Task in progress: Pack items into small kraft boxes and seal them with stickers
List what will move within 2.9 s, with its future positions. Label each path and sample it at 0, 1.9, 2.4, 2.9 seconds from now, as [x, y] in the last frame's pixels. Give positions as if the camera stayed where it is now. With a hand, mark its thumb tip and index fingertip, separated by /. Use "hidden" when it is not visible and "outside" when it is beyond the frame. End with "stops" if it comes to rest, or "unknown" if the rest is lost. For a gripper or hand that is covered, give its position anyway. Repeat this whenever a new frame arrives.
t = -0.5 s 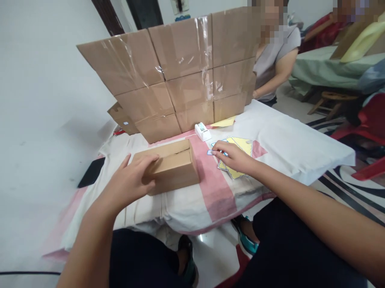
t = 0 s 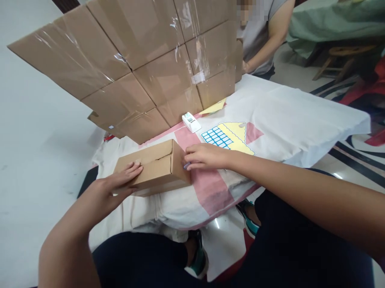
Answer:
small kraft box: [153, 169] [259, 77] [248, 71] [219, 75]
left hand: [134, 185]/[143, 167] [180, 193]/[192, 177] [177, 197]/[185, 183] [129, 214]/[133, 195]
right hand: [187, 169]/[188, 167] [269, 95]/[288, 71] [249, 76]/[269, 57] [175, 130]/[172, 119]

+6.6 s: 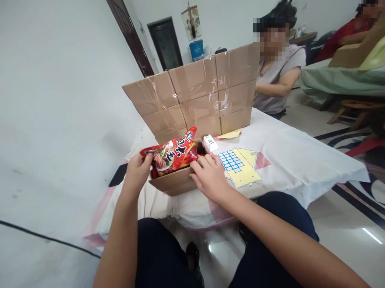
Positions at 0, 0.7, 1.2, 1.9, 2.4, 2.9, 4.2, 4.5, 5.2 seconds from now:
small kraft box: [179, 174] [181, 172] [185, 171] [187, 171] [185, 169] stops
right hand: [192, 173]/[191, 169] [198, 164]/[198, 148] [225, 149]/[226, 148] [215, 141]/[214, 142] [211, 141]/[212, 141] [210, 138]/[210, 140] unknown

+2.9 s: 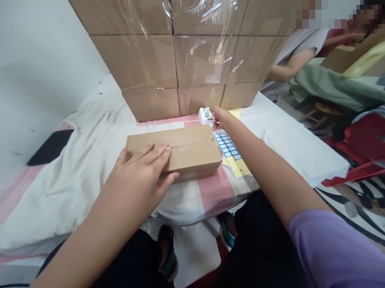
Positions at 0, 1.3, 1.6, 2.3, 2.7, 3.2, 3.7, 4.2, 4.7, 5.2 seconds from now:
left hand: [177, 173]/[175, 151] [171, 170]/[169, 152] [169, 172]/[171, 153] [168, 174]/[170, 153] [168, 174]/[170, 153] [167, 177]/[171, 152] [167, 183]/[172, 154] [165, 182]/[170, 154] [165, 184]/[169, 154] [165, 178]/[171, 155]

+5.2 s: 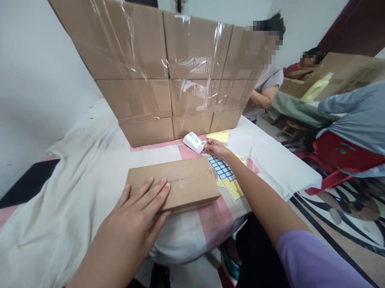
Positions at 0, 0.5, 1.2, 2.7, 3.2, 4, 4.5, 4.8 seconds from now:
small kraft box: [173, 185] [174, 187] [172, 215] [170, 200] [170, 197] [167, 194] [176, 195] [177, 198]
piece of clear tape: hidden hidden [181, 178] [162, 175] [159, 177] [154, 179] [153, 181] [153, 183]
left hand: [166, 212]/[171, 187] [163, 209]/[170, 186] [171, 198]/[163, 163] [160, 176]/[158, 180] [162, 177]/[164, 157] [154, 188]/[149, 160] [155, 185]/[153, 178] [148, 184]/[144, 190]
right hand: [203, 149]/[209, 144] [204, 148]/[209, 142] [194, 179]/[212, 167] [171, 195]/[162, 175] [172, 191]/[164, 170] [235, 171]/[242, 168] [221, 166]/[214, 151] [207, 182]/[188, 177]

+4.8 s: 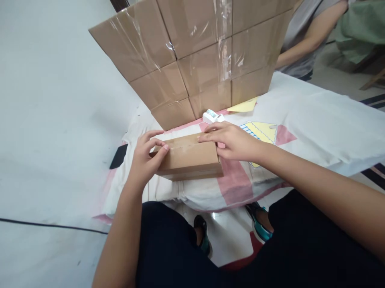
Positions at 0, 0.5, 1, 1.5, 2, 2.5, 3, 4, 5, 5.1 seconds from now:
yellow sheet of blue-bordered stickers: [251, 134] [251, 134] [251, 134] [251, 134] [251, 134] [251, 134] [251, 134] [251, 134] [250, 144] [249, 142]
piece of clear tape: [170, 146] [174, 147] [180, 144] hidden hidden hidden hidden hidden hidden hidden
left hand: [166, 146]/[166, 151] [170, 145]/[172, 150] [178, 145]/[177, 149] [176, 145]/[180, 150] [185, 158]/[183, 150] [187, 160]/[179, 147] [185, 162]/[183, 149] [189, 161]/[183, 152] [187, 161]/[181, 149] [187, 160]/[181, 149]
right hand: [214, 145]/[197, 142] [217, 145]/[199, 142] [217, 143]/[199, 141] [218, 142]/[201, 141] [215, 142]/[201, 142] [203, 170]/[194, 150] [203, 174]/[195, 151] [205, 174]/[198, 150] [263, 143]/[260, 141] [262, 142]/[259, 140]

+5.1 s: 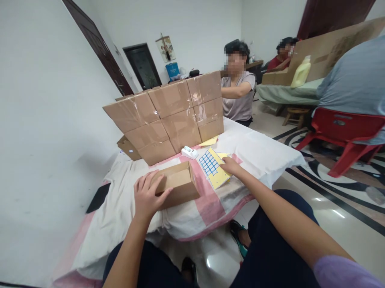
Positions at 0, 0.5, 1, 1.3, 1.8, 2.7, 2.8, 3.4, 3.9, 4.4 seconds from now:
yellow sheet of blue-bordered stickers: [213, 167] [205, 159] [220, 179] [219, 180] [217, 168] [220, 167] stops
small blue-bordered sticker: hidden hidden hidden hidden [207, 178] [201, 178] [198, 179] [194, 180] stops
left hand: [168, 186]/[163, 177] [219, 180]/[215, 171] [218, 183]/[216, 182] [213, 183]/[211, 186] [207, 181]/[207, 185] [169, 169]/[167, 166] [157, 168]/[154, 167] [147, 170]/[147, 172] stops
right hand: [221, 166]/[220, 165] [215, 171]/[216, 174] [218, 182]/[228, 185] [216, 180]/[226, 184] [224, 163]/[223, 162] [202, 178]/[206, 181] [197, 179]/[202, 182] [191, 181]/[196, 182] [191, 180]/[196, 182] [190, 182]/[201, 182]

